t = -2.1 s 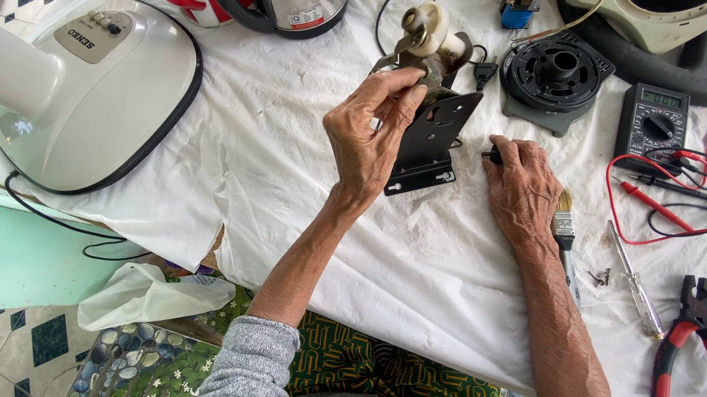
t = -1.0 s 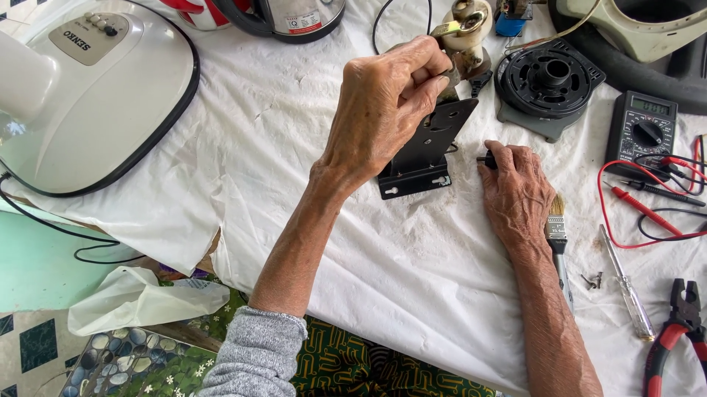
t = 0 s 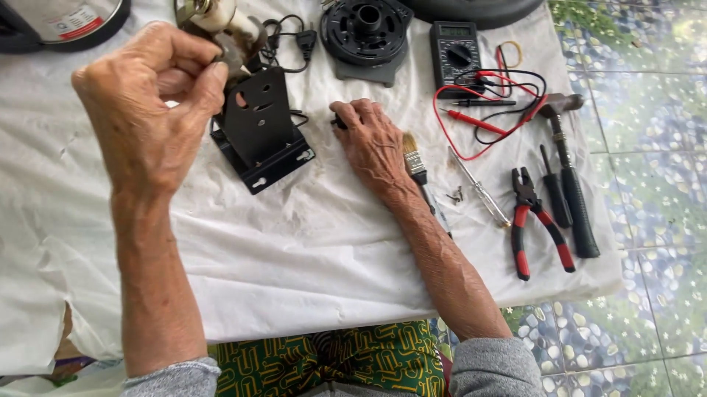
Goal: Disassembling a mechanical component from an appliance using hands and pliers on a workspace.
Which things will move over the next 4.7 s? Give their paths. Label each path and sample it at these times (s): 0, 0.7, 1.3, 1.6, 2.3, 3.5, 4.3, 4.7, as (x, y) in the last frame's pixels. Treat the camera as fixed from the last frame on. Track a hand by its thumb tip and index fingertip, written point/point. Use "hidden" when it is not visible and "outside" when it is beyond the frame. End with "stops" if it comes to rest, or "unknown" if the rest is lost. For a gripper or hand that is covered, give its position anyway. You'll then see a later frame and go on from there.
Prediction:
black metal fan bracket with cream pivot joint: (250, 86) (240, 91) (239, 95) (236, 90) (210, 111) (192, 106) (219, 87) (216, 92)
small black screw knob: (339, 121) (339, 121) (339, 121) (339, 121) (326, 125) (236, 132) (249, 123) (240, 133)
left hand: (221, 68)/(215, 61) (205, 69)/(197, 61) (219, 76)/(205, 67) (217, 67)/(203, 60) (197, 74)/(172, 74) (177, 88)/(162, 83) (183, 81)/(172, 70) (185, 80)/(169, 74)
right hand: (336, 127)/(334, 107) (338, 131)/(335, 109) (336, 134)/(333, 112) (339, 133)/(333, 108) (336, 140)/(316, 108) (243, 151)/(238, 117) (234, 141)/(263, 108) (238, 157)/(241, 120)

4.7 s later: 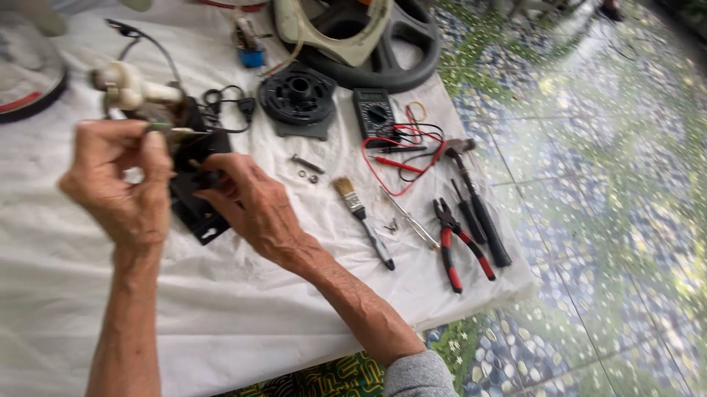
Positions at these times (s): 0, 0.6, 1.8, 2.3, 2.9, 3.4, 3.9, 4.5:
left hand: (157, 134)/(143, 130) (170, 131)/(164, 130) (171, 131)/(166, 131) (173, 132)/(168, 132) (174, 133)/(169, 134) (164, 136)/(148, 135) (165, 134)/(148, 133) (158, 128)/(153, 131)
right hand: (205, 198)/(208, 165) (209, 191)/(227, 158) (210, 191)/(223, 158) (214, 189)/(223, 159) (215, 188)/(219, 164) (212, 198)/(214, 159) (217, 195)/(223, 161) (216, 186)/(212, 162)

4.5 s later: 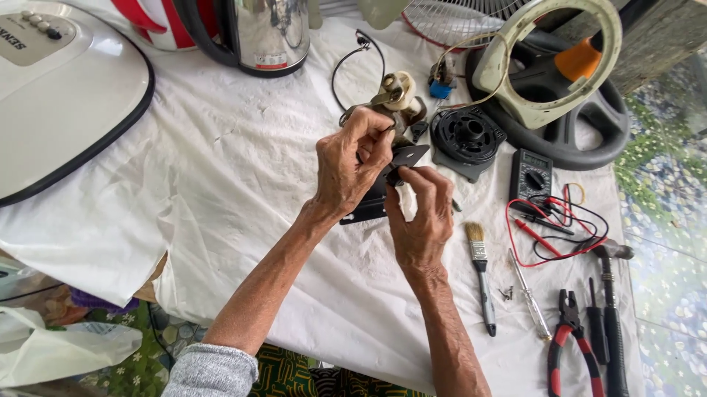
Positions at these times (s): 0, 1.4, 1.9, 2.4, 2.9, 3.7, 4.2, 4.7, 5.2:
small black screw knob: (394, 176) (399, 175) (395, 175) (392, 175) (401, 172) (417, 168) (408, 173) (403, 173) (397, 174)
right hand: (391, 185)/(405, 166) (381, 186)/(413, 165) (403, 169)/(401, 195) (381, 182)/(409, 171) (394, 183)/(413, 167) (407, 178)/(431, 161) (399, 181)/(425, 164) (393, 180)/(418, 165) (390, 178)/(413, 165)

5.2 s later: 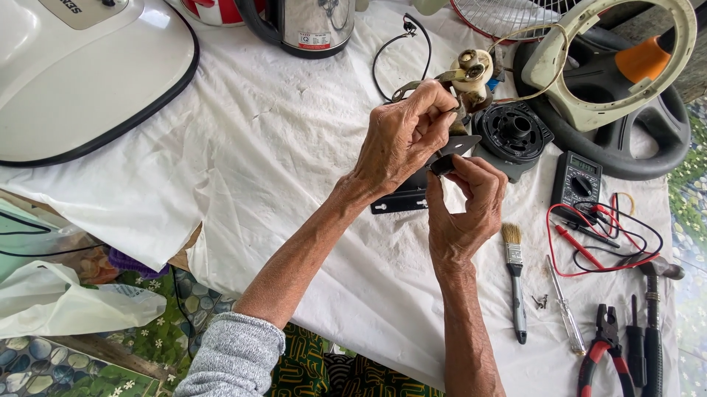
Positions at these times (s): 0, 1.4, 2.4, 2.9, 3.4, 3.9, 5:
small black screw knob: (442, 164) (448, 153) (442, 162) (452, 157) stops
left hand: (452, 109)/(452, 113) (458, 119)/(459, 113) (460, 113)/(461, 116) (463, 112)/(462, 116) (463, 112)/(460, 118) (463, 125)/(457, 118) (462, 123)/(457, 118)
right hand: (433, 168)/(461, 156) (438, 158)/(461, 153) (444, 166)/(429, 176) (440, 154)/(465, 157) (442, 155)/(464, 160) (426, 178)/(480, 148) (443, 166)/(454, 168)

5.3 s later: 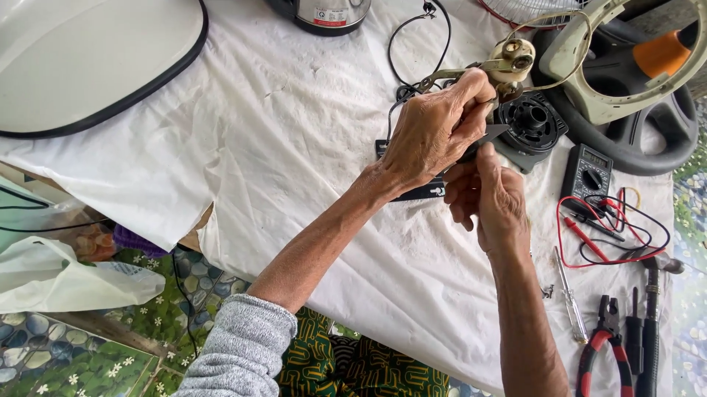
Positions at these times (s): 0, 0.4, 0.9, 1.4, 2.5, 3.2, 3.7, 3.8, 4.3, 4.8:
left hand: (487, 116)/(483, 108) (489, 113)/(483, 109) (490, 113)/(487, 108) (489, 116)/(484, 111) (487, 110)/(488, 105) (490, 106)/(493, 104) (491, 109)/(495, 104) (491, 111)/(497, 104) (494, 111)/(498, 109) (494, 112)/(495, 109)
right hand: (492, 146)/(451, 178) (493, 148)/(455, 169) (457, 165)/(464, 172) (449, 164)/(483, 152) (486, 147)/(449, 167) (447, 156)/(466, 166) (462, 146)/(445, 173) (465, 145)/(442, 174) (467, 146)/(439, 174) (439, 156)/(459, 176)

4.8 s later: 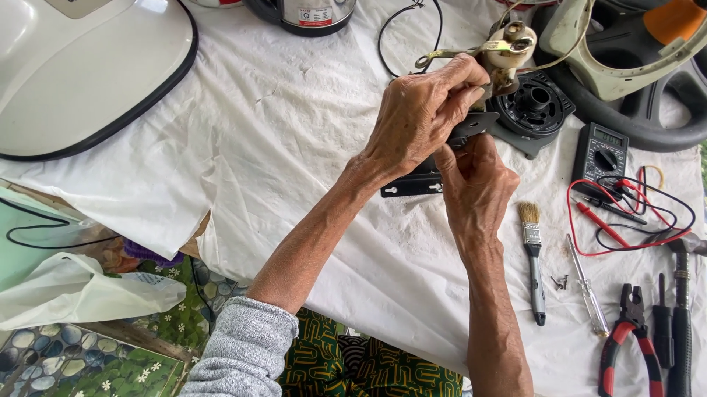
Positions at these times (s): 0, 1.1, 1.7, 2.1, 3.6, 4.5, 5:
left hand: (480, 94)/(480, 91) (482, 94)/(479, 92) (483, 94)/(481, 94) (481, 97)/(480, 96) (485, 93)/(482, 94) (466, 114)/(475, 103) (459, 122)/(468, 108)
right hand: (431, 144)/(455, 163) (425, 150)/(457, 155) (434, 148)/(463, 150) (428, 146)/(463, 150) (432, 146)/(463, 150) (508, 149)/(474, 157) (530, 93)/(540, 64)

